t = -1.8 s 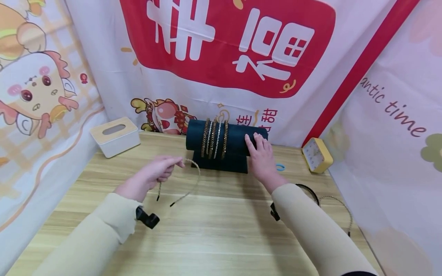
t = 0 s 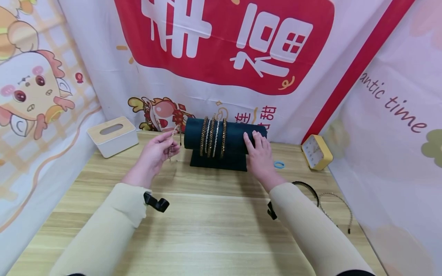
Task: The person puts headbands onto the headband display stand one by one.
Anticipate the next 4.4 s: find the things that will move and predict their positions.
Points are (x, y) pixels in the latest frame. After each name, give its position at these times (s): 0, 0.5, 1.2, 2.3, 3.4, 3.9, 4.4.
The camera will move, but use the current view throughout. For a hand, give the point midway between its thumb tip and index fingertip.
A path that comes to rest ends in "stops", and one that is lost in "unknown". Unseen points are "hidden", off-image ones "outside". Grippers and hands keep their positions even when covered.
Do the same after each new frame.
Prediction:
thin gold beaded headband: (175, 140) (183, 132) (192, 128) (203, 136) stops
black toothed rhinestone headband: (308, 192) (308, 192) (308, 192) (308, 192) (308, 192) (297, 194) (289, 179)
left hand: (170, 135) (180, 122) (191, 122) (199, 136) stops

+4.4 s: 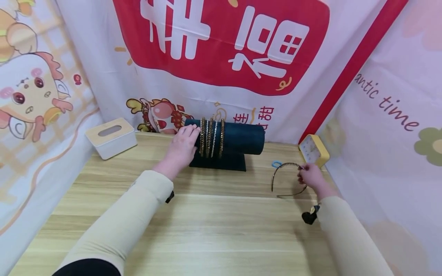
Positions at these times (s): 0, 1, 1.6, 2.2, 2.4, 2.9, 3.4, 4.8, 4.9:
black toothed rhinestone headband: (289, 177) (270, 137) (263, 136) (255, 138) (252, 138) (251, 138) (235, 138) (229, 138) (229, 138)
thin pale beaded headband: (336, 203) (336, 203) (336, 203) (336, 203) (336, 203) (336, 203) (336, 203) (328, 205) (327, 205)
right hand: (295, 171) (272, 127) (263, 122) (251, 124) (250, 129) (245, 142) (228, 141) (331, 197) (332, 199)

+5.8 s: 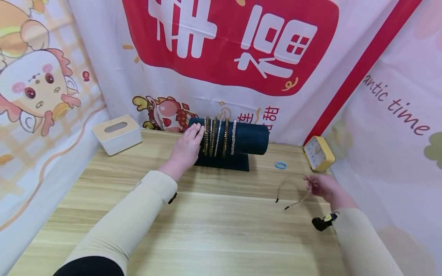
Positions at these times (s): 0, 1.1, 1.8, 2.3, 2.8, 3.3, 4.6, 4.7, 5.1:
thin pale beaded headband: (296, 190) (274, 139) (266, 139) (263, 138) (264, 138) (267, 137) (259, 140) stops
right hand: (302, 179) (272, 126) (264, 123) (259, 120) (256, 122) (261, 119) (256, 123) (258, 123) (255, 140)

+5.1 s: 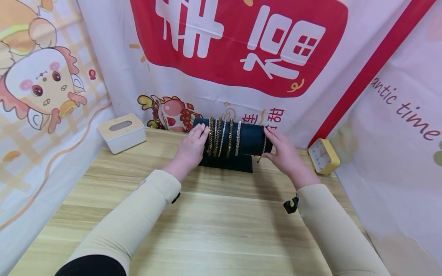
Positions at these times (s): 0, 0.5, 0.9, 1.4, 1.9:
thin pale beaded headband: (264, 143) (258, 141) (247, 141) stops
right hand: (259, 141) (253, 142) (242, 140) (246, 140) (247, 141)

